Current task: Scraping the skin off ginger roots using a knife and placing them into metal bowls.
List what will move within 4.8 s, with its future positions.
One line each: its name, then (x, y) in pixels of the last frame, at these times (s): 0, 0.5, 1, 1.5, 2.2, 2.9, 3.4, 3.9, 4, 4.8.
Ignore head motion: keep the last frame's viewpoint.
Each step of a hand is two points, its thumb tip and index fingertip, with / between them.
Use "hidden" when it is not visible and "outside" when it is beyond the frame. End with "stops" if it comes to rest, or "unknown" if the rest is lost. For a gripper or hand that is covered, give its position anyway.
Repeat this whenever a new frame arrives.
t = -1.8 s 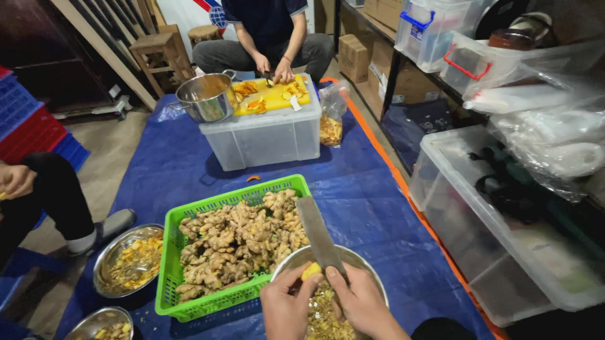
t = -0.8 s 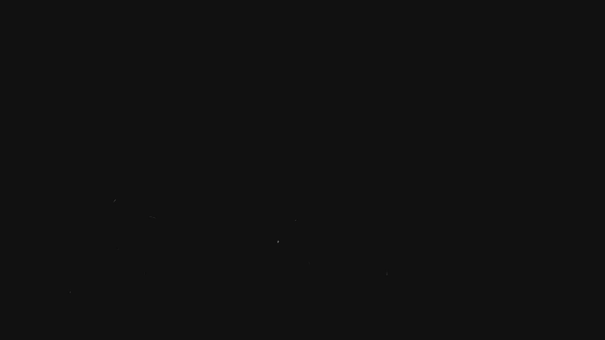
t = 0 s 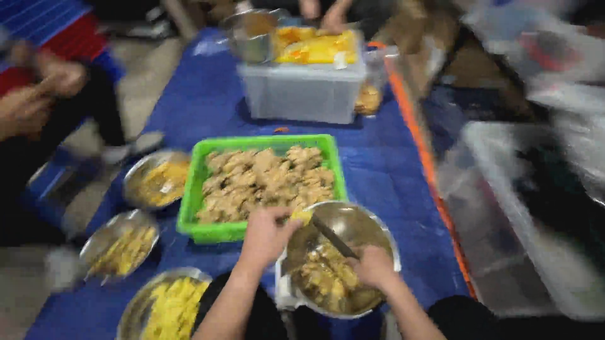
large steel knife: (337, 242) (359, 253) (341, 252) (341, 268) (341, 267) (351, 263) hidden hidden hidden (351, 247)
small peeled ginger piece: (302, 216) hidden hidden hidden (128, 292) hidden hidden hidden hidden hidden
left hand: (301, 218)/(298, 219) (157, 317)/(160, 318) (148, 335)/(154, 331) (156, 335)/(162, 329) (123, 307)/(122, 297) (154, 204)/(151, 194) (256, 231)/(258, 209) (303, 232)/(312, 205) (303, 239)/(314, 212) (305, 262)/(307, 261)
right hand: (348, 260)/(350, 257) (360, 266)/(368, 267) (352, 252)/(364, 275) (366, 256)/(354, 238) (355, 258)/(349, 248) (354, 253)/(348, 232) (339, 251)/(337, 249) (351, 255)/(336, 237) (351, 259)/(334, 241) (378, 263)/(365, 241)

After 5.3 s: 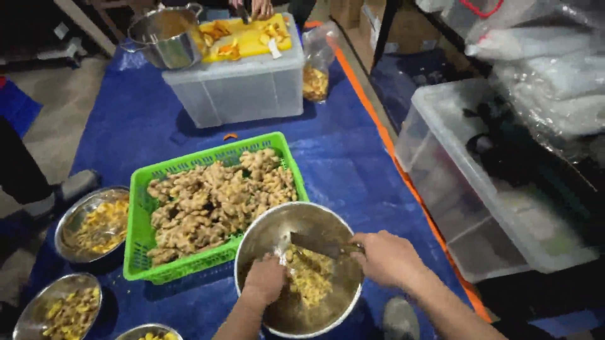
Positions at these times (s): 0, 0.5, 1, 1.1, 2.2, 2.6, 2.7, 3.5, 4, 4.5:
large steel knife: (326, 246) (325, 240) (320, 246) (333, 223) hidden hidden hidden (299, 231) (302, 223) (304, 219)
knobby partly peeled ginger piece: hidden (265, 267) (277, 264) (284, 265) hidden hidden hidden (288, 270) (292, 261) (290, 258)
right hand: (355, 252)/(351, 245) (345, 239)/(345, 245) (349, 286)/(338, 272) (339, 262)/(342, 246) unknown

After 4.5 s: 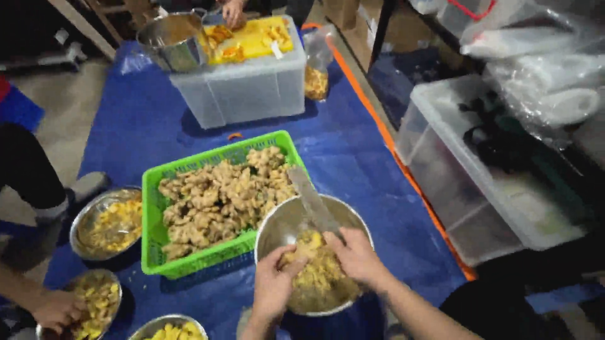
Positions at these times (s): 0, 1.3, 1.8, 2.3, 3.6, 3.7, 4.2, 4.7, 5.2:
large steel knife: (320, 212) (328, 209) (315, 215) (309, 232) (322, 207) (319, 210) (311, 229) (315, 210) (311, 216)
left hand: (305, 262)/(299, 251) (306, 256)/(304, 246) (306, 261)/(304, 250) (303, 261)/(297, 247) (308, 258)/(307, 258) (304, 257)/(304, 251) (314, 258)/(319, 259) (311, 258)/(301, 251) (310, 264)/(306, 257)
right hand: (327, 238)/(338, 255) (331, 234)/(332, 251) (326, 239)/(319, 237) (320, 251)/(321, 247) (321, 242)/(331, 251) (332, 232)/(347, 253) (325, 244)/(314, 219) (327, 231)/(338, 249) (320, 234)/(335, 259)

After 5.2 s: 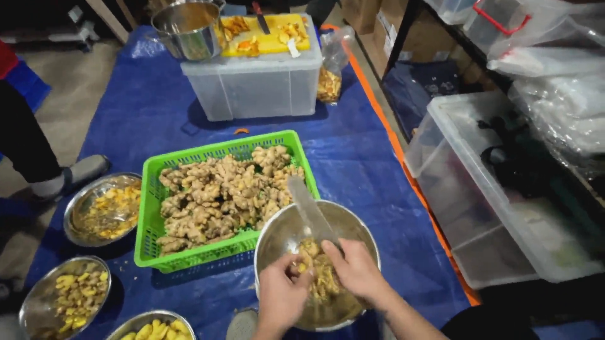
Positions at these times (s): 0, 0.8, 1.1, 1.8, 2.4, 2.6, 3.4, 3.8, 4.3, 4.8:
large steel knife: (317, 220) (309, 229) (314, 227) (313, 225) (335, 215) (319, 222) (321, 219) (330, 217) (309, 229) (309, 228)
left hand: (311, 270)/(307, 263) (307, 283)/(307, 264) (307, 279)/(308, 260) (304, 273)/(300, 255) (301, 265)/(297, 247) (303, 265)/(305, 253) (312, 278)/(304, 256) (305, 272)/(302, 263) (297, 257)/(302, 258) (307, 263)/(305, 253)
right hand: (324, 241)/(337, 268) (320, 250)/(330, 270) (323, 249)/(316, 252) (319, 245)/(326, 265) (334, 237)/(324, 250) (318, 250)/(316, 233) (315, 254)/(327, 257) (322, 248)/(331, 257) (323, 254)/(316, 234) (318, 253)/(314, 225)

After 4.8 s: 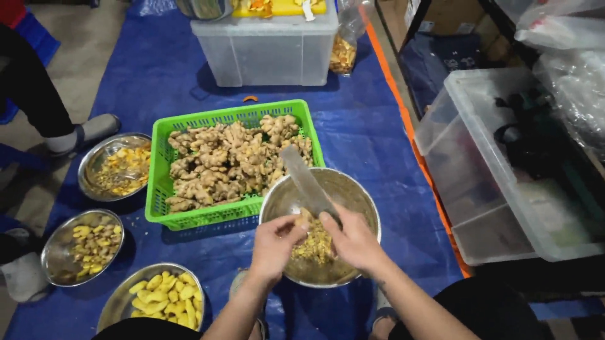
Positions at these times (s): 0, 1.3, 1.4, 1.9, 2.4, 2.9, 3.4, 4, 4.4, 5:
large steel knife: (313, 191) (320, 181) (323, 180) (351, 169) (313, 186) (313, 187) (312, 189) (313, 188) (322, 185) (324, 180)
knobby partly peeled ginger piece: (303, 221) (312, 217) (314, 213) (311, 213) (311, 217) (313, 220) (314, 220) (314, 221) (312, 216) (311, 216)
left hand: (308, 224)/(307, 216) (314, 232)/(310, 219) (310, 229)/(308, 219) (309, 223)/(306, 217) (312, 231)/(310, 226) (311, 232)/(309, 225) (311, 233)/(311, 227) (311, 239)/(312, 231) (306, 232)/(305, 226) (310, 223)/(307, 217)
right hand: (320, 214)/(318, 189) (322, 203)/(329, 223) (325, 201)/(324, 219) (345, 189)/(335, 195) (323, 207)/(321, 213) (324, 209)/(318, 210) (325, 211)/(317, 198) (325, 209)/(327, 218) (330, 205)/(323, 202) (331, 203)/(319, 197)

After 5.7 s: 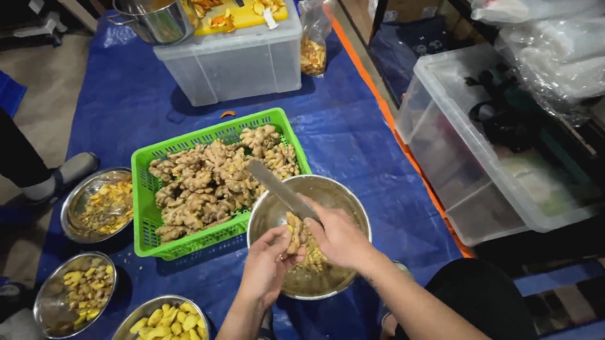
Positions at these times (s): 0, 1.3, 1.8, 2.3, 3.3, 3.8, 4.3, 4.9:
large steel knife: (288, 195) (337, 193) (341, 192) (340, 193) (294, 209) (291, 216) (307, 203) (317, 201)
left hand: (289, 233)/(292, 231) (298, 249)/(296, 244) (298, 271)/(302, 266) (298, 256)/(297, 255) (295, 243)/(293, 243) (303, 243)/(291, 227) (302, 239)/(293, 225) (307, 240)/(297, 223)
right hand: (309, 219)/(299, 194) (338, 221)/(344, 216) (344, 219)/(349, 217) (345, 220)/(348, 215) (306, 233)/(310, 249) (304, 236)/(298, 240) (308, 226)/(313, 248) (312, 224)/(308, 236)

